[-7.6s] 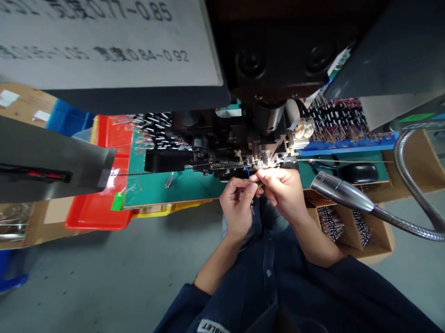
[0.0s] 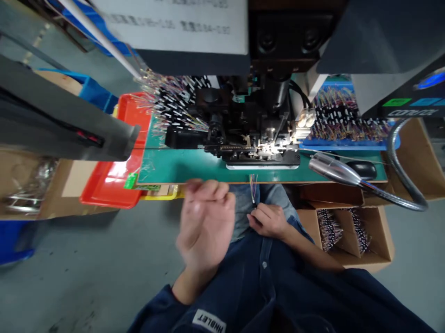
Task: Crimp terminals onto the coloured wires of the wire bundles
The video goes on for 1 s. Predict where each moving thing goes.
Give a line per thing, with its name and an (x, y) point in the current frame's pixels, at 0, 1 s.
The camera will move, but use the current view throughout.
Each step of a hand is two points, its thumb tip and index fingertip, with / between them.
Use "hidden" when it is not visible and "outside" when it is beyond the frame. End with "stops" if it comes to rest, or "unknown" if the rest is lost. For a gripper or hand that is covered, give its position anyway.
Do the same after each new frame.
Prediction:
left hand: (208, 183)/(209, 177) (243, 195)/(235, 181)

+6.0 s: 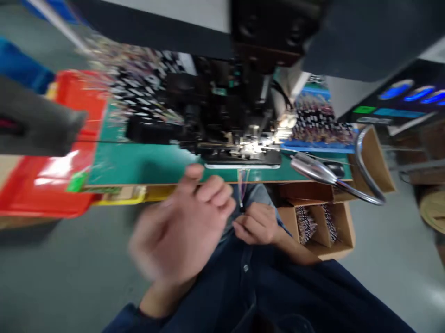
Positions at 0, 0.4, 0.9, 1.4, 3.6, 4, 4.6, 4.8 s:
black-sleeved bundle of coloured wires: (242, 207) (241, 207) hidden hidden (225, 208) (242, 204) (244, 202) (244, 198)
right hand: (231, 222)/(237, 225) (232, 222)/(235, 226) (232, 222)/(234, 226) (232, 222)/(235, 225) (218, 225)/(227, 223) (230, 217)/(238, 220) (244, 189)/(245, 188) (245, 184)/(242, 192)

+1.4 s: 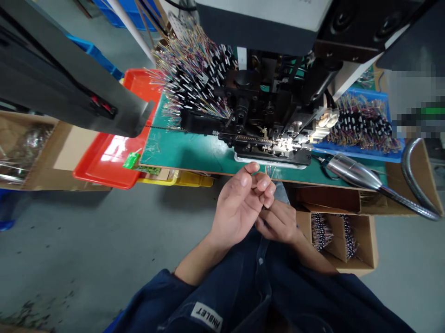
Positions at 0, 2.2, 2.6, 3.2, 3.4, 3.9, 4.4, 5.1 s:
black-sleeved bundle of coloured wires: hidden (248, 202) (266, 200) (271, 198) (271, 194) (263, 188) (273, 190) (270, 190)
right hand: (256, 215)/(258, 219) (240, 216)/(248, 216) (254, 210)/(261, 214) (274, 185)/(273, 184) (276, 180)/(272, 187) (269, 199)/(265, 196) (269, 184)/(270, 188) (270, 183)/(266, 184)

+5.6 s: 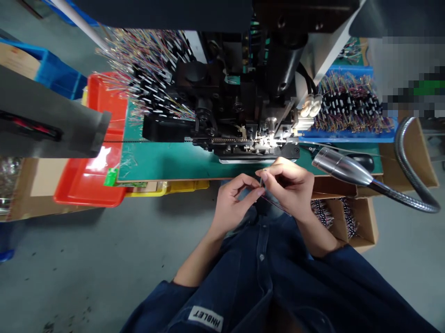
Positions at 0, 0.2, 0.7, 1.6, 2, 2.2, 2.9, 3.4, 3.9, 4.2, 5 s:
black-sleeved bundle of coloured wires: (262, 190) (255, 186) (255, 177) (253, 170) stops
left hand: (264, 189)/(259, 190) (258, 180)/(255, 185) (254, 169)/(254, 173) (250, 163)/(250, 168) (254, 166)/(253, 171) (252, 166)/(252, 170) (254, 164)/(253, 171) stops
right hand: (260, 173)/(256, 179) (258, 173)/(250, 165) (258, 160)/(248, 164) (260, 146)/(253, 162) (257, 153)/(251, 162) (259, 150)/(251, 159) (257, 149)/(251, 158) (260, 147)/(252, 158) (257, 150)/(252, 161) (258, 149)/(252, 164) (254, 151)/(249, 162)

